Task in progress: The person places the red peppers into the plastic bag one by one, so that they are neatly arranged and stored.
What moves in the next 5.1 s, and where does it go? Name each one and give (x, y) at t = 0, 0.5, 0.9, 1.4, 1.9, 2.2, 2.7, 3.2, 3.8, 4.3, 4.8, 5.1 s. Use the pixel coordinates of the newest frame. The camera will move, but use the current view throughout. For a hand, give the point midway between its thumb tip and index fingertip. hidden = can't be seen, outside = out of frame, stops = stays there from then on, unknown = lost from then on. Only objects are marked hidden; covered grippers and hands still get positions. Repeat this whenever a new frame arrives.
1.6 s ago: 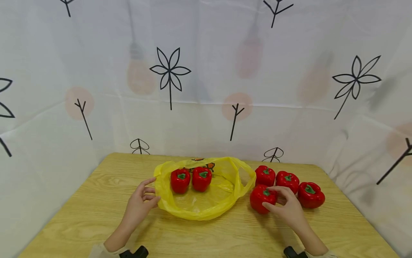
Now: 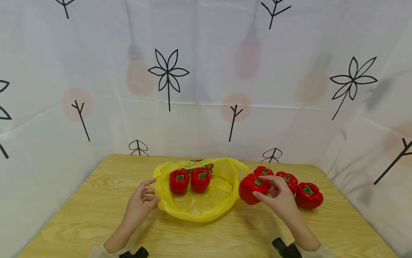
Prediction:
red bell pepper: (253, 189) (245, 186) (239, 184) (233, 182) (229, 177) (225, 177) (221, 176) stops
right hand: (263, 185) (255, 182) (250, 180) (243, 178) (238, 173) (234, 171) (228, 172) (227, 175) (229, 173) (234, 173) (242, 178) (247, 180)

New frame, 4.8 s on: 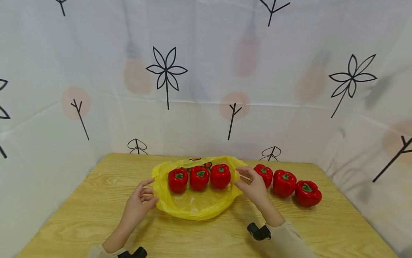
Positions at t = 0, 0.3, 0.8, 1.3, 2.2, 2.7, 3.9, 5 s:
right hand: (241, 176) (246, 178) (255, 181) (267, 182) (305, 188) (315, 189) stops

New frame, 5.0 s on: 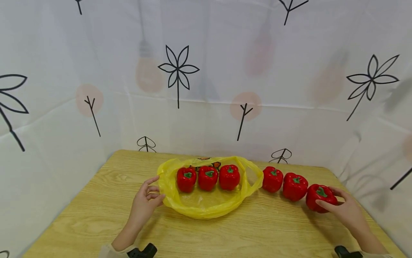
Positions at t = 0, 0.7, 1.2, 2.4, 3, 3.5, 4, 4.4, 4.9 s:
red bell pepper: (321, 199) (319, 197) (310, 195) (277, 193) (259, 194) (243, 192) (226, 191) (216, 191) (202, 192)
right hand: (331, 193) (330, 193) (320, 192) (285, 190) (267, 189) (251, 187) (232, 187) (222, 187) (208, 189)

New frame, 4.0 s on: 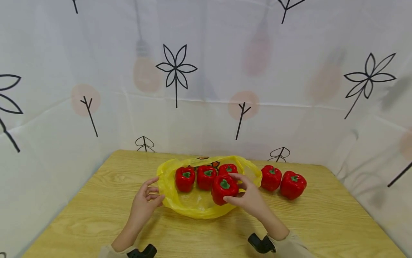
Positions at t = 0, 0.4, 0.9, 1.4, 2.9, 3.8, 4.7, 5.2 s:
red bell pepper: (225, 190) (215, 190) (201, 192) (191, 195) (188, 196) stops
right hand: (231, 186) (221, 186) (207, 188) (196, 191) (201, 191) (223, 190) (245, 191) (255, 191)

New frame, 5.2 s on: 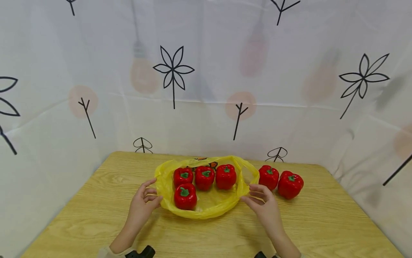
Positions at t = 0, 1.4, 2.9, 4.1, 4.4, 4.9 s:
red bell pepper: (290, 185) (290, 185) (290, 185) (291, 185) (292, 183) (296, 178)
right hand: (252, 191) (278, 188) (302, 186) (302, 180) (304, 179) (307, 174)

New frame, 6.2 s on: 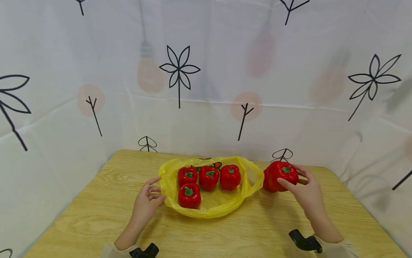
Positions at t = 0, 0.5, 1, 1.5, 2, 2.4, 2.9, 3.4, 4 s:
red bell pepper: (283, 176) (270, 176) (260, 176) (247, 179) (233, 181) (225, 186) (216, 192) (212, 194) (213, 195)
right hand: (293, 171) (282, 171) (271, 171) (256, 173) (241, 178) (233, 182) (223, 187) (218, 191) (222, 191)

